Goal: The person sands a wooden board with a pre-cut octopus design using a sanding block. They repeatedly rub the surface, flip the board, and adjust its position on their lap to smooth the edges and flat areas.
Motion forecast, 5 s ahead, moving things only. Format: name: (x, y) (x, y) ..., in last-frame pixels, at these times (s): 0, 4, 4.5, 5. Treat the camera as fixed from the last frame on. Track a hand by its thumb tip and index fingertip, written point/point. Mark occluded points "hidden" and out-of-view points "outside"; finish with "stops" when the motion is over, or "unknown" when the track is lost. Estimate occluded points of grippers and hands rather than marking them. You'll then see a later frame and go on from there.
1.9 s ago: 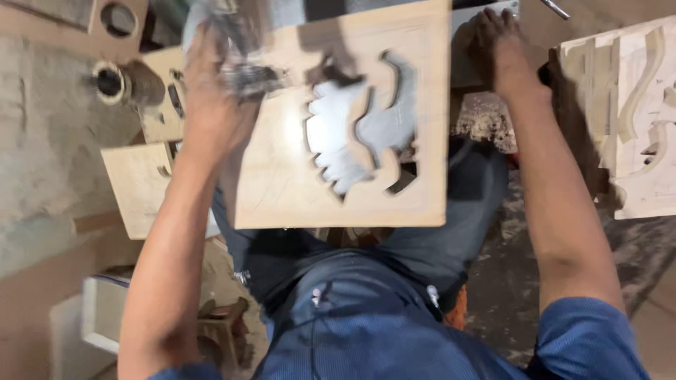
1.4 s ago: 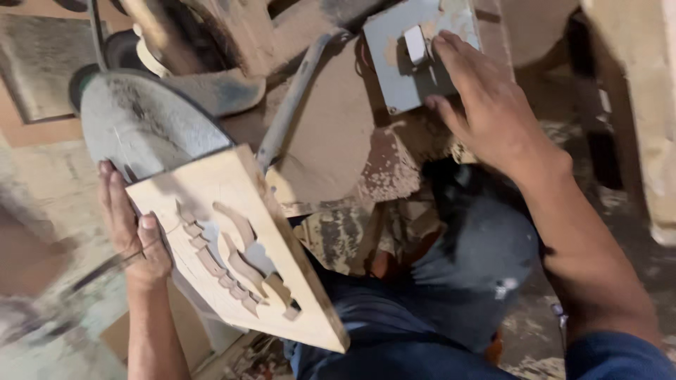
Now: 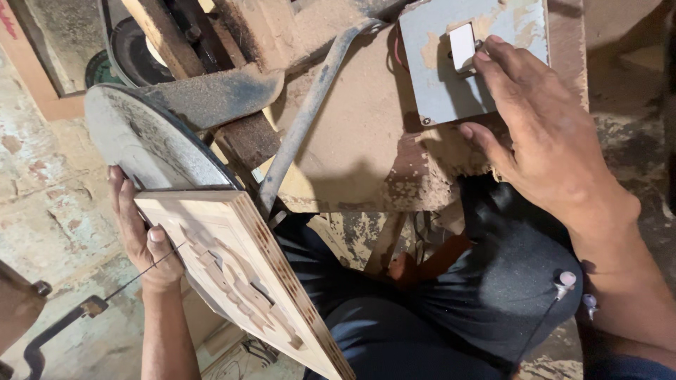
plywood board with octopus pattern and cutouts: (241, 277) (324, 161) (286, 188) (324, 152)
right hand: (461, 130)/(480, 56) (414, 207)/(375, 132) (414, 190)/(371, 108) (408, 185)/(368, 101)

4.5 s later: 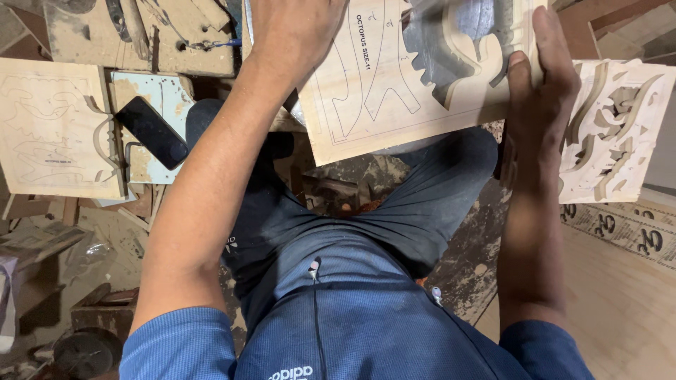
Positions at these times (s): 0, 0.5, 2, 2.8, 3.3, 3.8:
plywood board with octopus pattern and cutouts: (414, 55) (418, 50) (415, 42) (416, 39) stops
right hand: (522, 59)/(542, 15) (521, 56)/(542, 12) (522, 34)/outside (522, 38)/outside (523, 40)/outside (522, 51)/(551, 6)

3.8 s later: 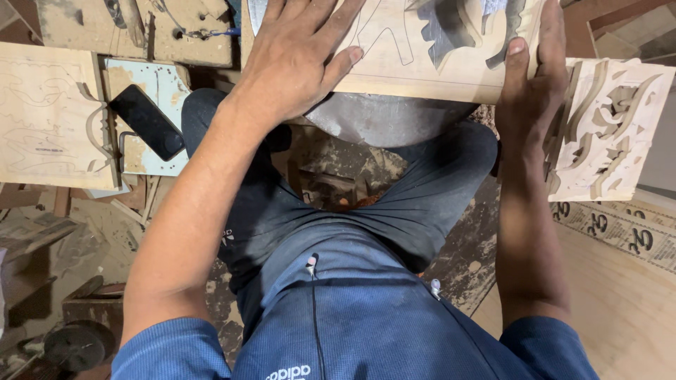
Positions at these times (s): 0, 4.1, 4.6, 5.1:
plywood board with octopus pattern and cutouts: (417, 30) (448, 24) (443, 28) (411, 25)
right hand: (520, 44)/outside (504, 66)/(545, 28) (516, 49)/(552, 10) (491, 32)/outside

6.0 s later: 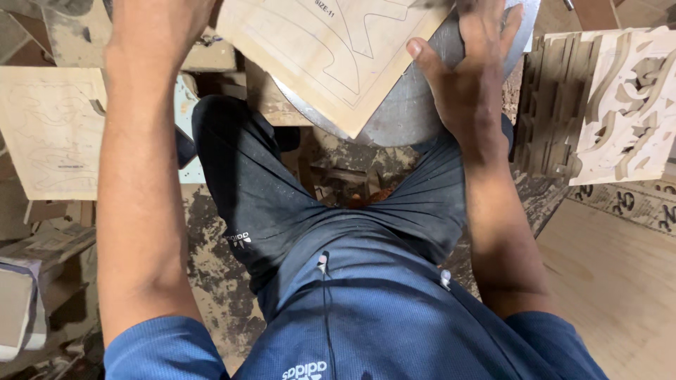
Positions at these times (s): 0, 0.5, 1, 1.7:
plywood board with octopus pattern and cutouts: (343, 32) (330, 38) (329, 36) (318, 48)
right hand: (407, 45)/outside (416, 35)/outside (425, 35)/outside (434, 23)/outside

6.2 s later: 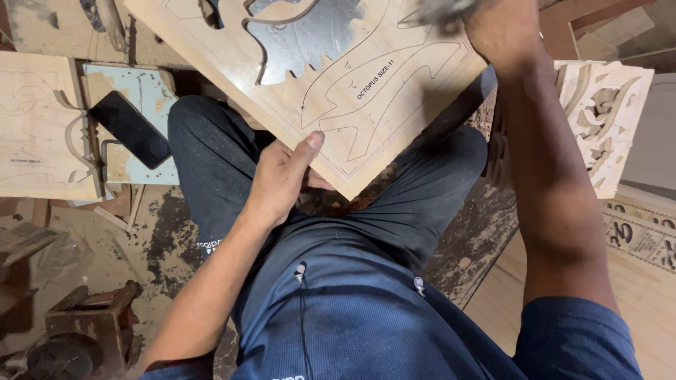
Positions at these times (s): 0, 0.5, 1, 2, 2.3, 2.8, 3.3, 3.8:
plywood board with octopus pattern and cutouts: (317, 58) (338, 47) (342, 44) (378, 41) (381, 40) (382, 34) (381, 25) (378, 24)
left hand: (313, 134)/(329, 138) (281, 93)/(282, 87) (270, 40)/(230, 7) (374, 87)/(362, 22) (364, 67)/(364, 16) (362, 59)/(364, 10) (359, 47)/outside (355, 41)/outside

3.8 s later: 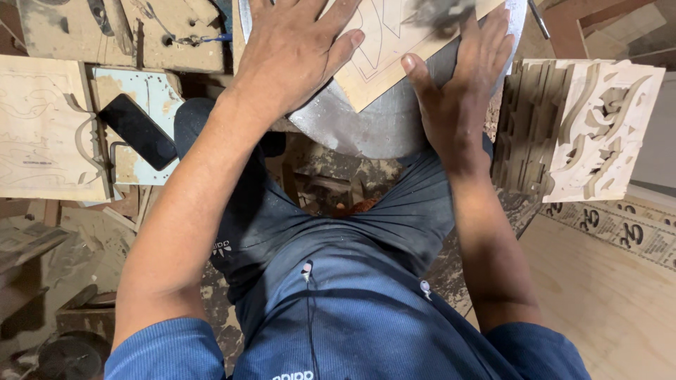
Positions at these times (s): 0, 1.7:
plywood board with octopus pattern and cutouts: (375, 21) (329, 49)
right hand: (404, 61)/(472, 6) (435, 62)/(441, 41)

